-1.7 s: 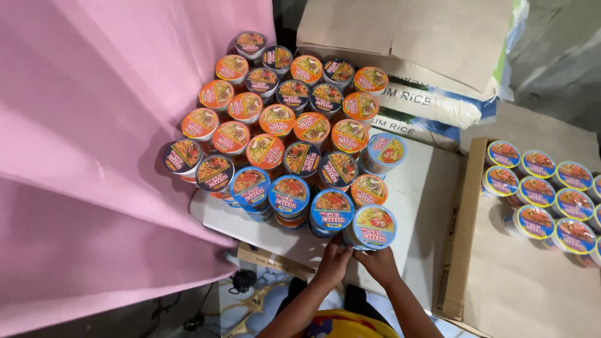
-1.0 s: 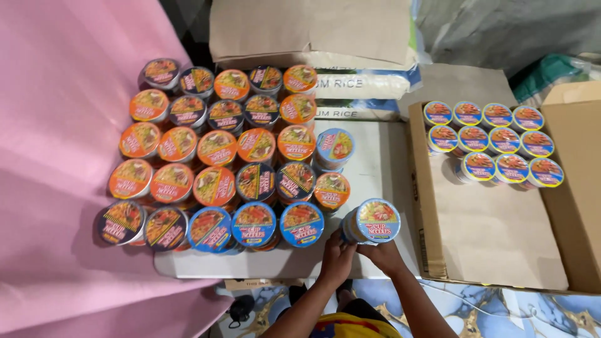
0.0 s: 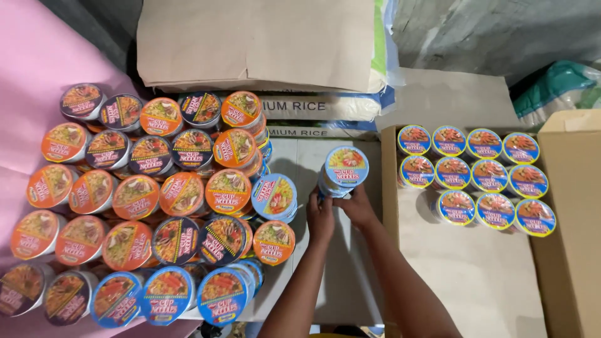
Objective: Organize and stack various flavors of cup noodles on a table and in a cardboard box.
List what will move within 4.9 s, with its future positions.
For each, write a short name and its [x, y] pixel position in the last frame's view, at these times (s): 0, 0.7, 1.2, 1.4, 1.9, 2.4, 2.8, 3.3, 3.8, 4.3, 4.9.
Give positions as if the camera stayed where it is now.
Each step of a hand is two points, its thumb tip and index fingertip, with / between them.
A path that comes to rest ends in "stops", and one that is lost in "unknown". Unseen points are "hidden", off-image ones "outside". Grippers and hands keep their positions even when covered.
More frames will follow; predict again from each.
cup noodle stack with light blue lid: [343, 172] [343, 128] [344, 129] [338, 123] stops
cup noodle stack with orange lid: [273, 242] [273, 242] [273, 242] [273, 242] [273, 242] [270, 249] [289, 263] [314, 255] [325, 227] [330, 187] [329, 172]
left hand: [328, 193]/[322, 184] [330, 152]/[324, 148] [327, 156]/[315, 155] [328, 170]/[318, 167] [283, 267]/[292, 262] [268, 270]/[271, 259] [285, 281]/[284, 270] [304, 274]/[297, 253] [316, 254]/[310, 230] [322, 210]/[319, 197] [322, 210]/[316, 195]
right hand: [331, 201]/[343, 175] [331, 157]/[344, 134] [332, 158]/[347, 136] [334, 166]/[355, 148] [305, 221]/[293, 224] [293, 244]/[287, 234] [311, 257]/[302, 249] [338, 259]/[328, 249] [322, 251]/[334, 230] [325, 209]/[333, 193] [332, 196]/[340, 179]

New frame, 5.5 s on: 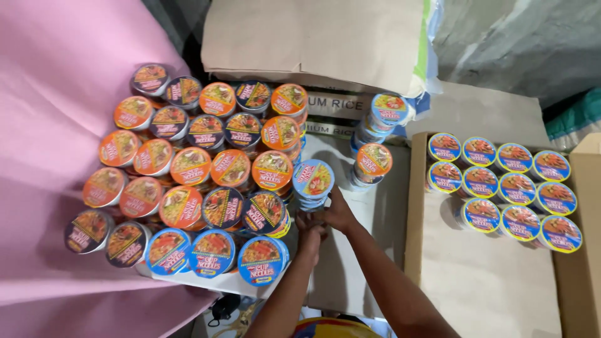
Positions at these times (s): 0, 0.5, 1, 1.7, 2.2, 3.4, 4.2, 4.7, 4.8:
cup noodle stack with light blue lid: [313, 184] [327, 197] [364, 209] [359, 201] stops
cup noodle stack with blue lid: [262, 260] [262, 260] [262, 260] [262, 260] [262, 260] [345, 270] [355, 261] [353, 252] [353, 252]
left hand: [323, 231]/[307, 212] [325, 240]/[312, 214] [347, 248]/[335, 222] [327, 265]/[331, 256] [240, 283]/[245, 272] [322, 275]/[327, 267] [329, 266]/[328, 256] [270, 267]/[263, 253] [265, 264]/[257, 247]
right hand: [312, 215]/[324, 182] [316, 224]/[325, 198] [342, 231]/[351, 212] [342, 236]/[367, 214] [281, 254]/[282, 245] [367, 270]/[350, 261] [373, 261]/[361, 249] [303, 284]/[297, 286] [290, 265]/[285, 259]

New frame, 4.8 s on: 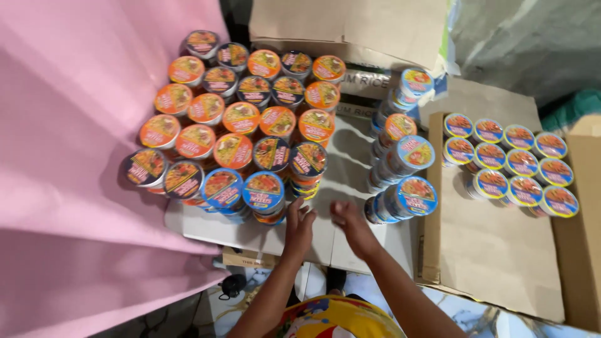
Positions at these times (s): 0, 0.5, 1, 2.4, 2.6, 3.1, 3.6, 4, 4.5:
short cup noodle stack with black lid: [308, 161] [307, 159] [339, 208] [342, 180] stops
yellow-rimmed blue noodle cups: [304, 188] [304, 188] [304, 188] [304, 188] [304, 188] [300, 171] [303, 181] [310, 216] [324, 266]
left hand: [313, 210]/[302, 197] [315, 200]/[294, 176] [322, 228]/[317, 221] [334, 204]/[332, 194] [318, 213]/[316, 205] [306, 205]/[285, 184] [309, 212]/[293, 186] [310, 240]/[299, 216] [309, 251]/[314, 242]
right hand: [343, 205]/[334, 204] [313, 163]/[314, 158] [343, 216]/[341, 206] [348, 181]/[337, 181] [347, 187]/[342, 190] [309, 186]/[320, 180] [311, 196]/[317, 180] [308, 229]/[327, 212] [317, 275]/[341, 244]

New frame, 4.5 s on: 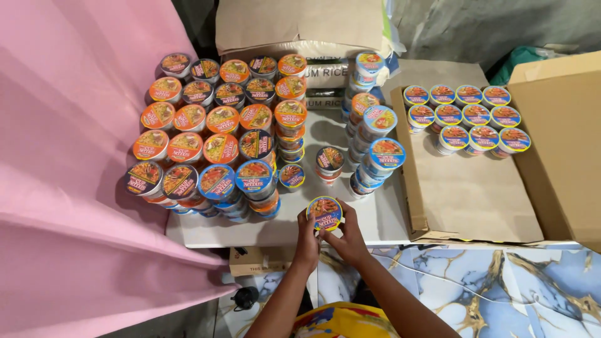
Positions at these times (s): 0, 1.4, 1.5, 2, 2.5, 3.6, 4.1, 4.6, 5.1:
yellow-rimmed blue noodle cups: [324, 215] [467, 205] [464, 196] [449, 165] [435, 151] [433, 148] [431, 150] [418, 145] [418, 145]
left hand: [310, 215]/[313, 209] [469, 199]/[468, 193] [466, 186]/[465, 181] [455, 165]/[444, 155] [461, 160]/[451, 150] [465, 152]/[440, 141] [463, 155]/[438, 145] [465, 157]/[439, 149] [480, 158]/[463, 151]
right hand: [321, 232]/[336, 201] [482, 217]/[505, 191] [478, 205]/[501, 181] [460, 166]/[480, 147] [452, 147]/[461, 137] [449, 140]/[453, 141] [450, 141]/[456, 140] [457, 148]/[454, 147] [474, 146]/[463, 144]

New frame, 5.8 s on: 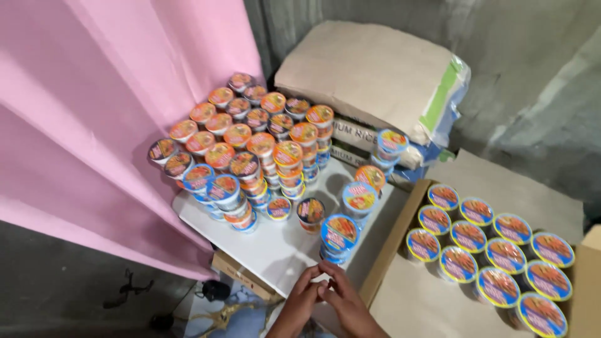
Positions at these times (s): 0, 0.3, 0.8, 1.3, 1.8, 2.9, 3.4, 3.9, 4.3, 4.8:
yellow-rimmed blue noodle cups: [279, 208] [279, 208] [273, 205] [272, 202] [280, 205] [273, 265] [304, 284] [371, 303] [418, 305] [424, 290]
left hand: [322, 283]/[325, 268] [264, 244]/[269, 238] [267, 219]/[259, 207] [264, 207]/[257, 193] [272, 215]/[264, 207] [271, 255]/[276, 254] [293, 270]/[302, 267] [367, 292]/[376, 284] [419, 295]/[418, 283] [430, 299]/[430, 280]
right hand: [322, 289]/[320, 265] [269, 246]/[275, 234] [267, 206]/[274, 208] [264, 199]/[271, 195] [269, 202]/[275, 200] [256, 271]/[277, 245] [292, 293]/[313, 268] [364, 323]/[390, 284] [416, 319]/[449, 297] [419, 299]/[451, 284]

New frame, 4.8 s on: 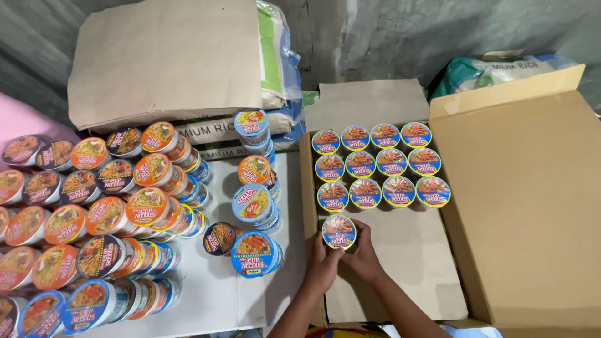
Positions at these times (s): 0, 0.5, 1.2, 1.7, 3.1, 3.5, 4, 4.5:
yellow-rimmed blue noodle cups: [339, 233] [339, 229] [339, 229] [338, 229] [327, 220] stops
left hand: [340, 247]/[333, 228] [346, 257]/[335, 234] [347, 258]/[339, 237] [347, 258]/[339, 239] [296, 284]/[299, 273] [225, 319]/[234, 309] [133, 265]/[132, 250] [150, 236]/[134, 223]
right hand: [334, 251]/[350, 220] [336, 246]/[351, 219] [336, 247]/[350, 218] [336, 248]/[351, 218] [298, 299]/[288, 282] outside/[219, 322] [146, 264]/[155, 244] [131, 211]/[137, 209]

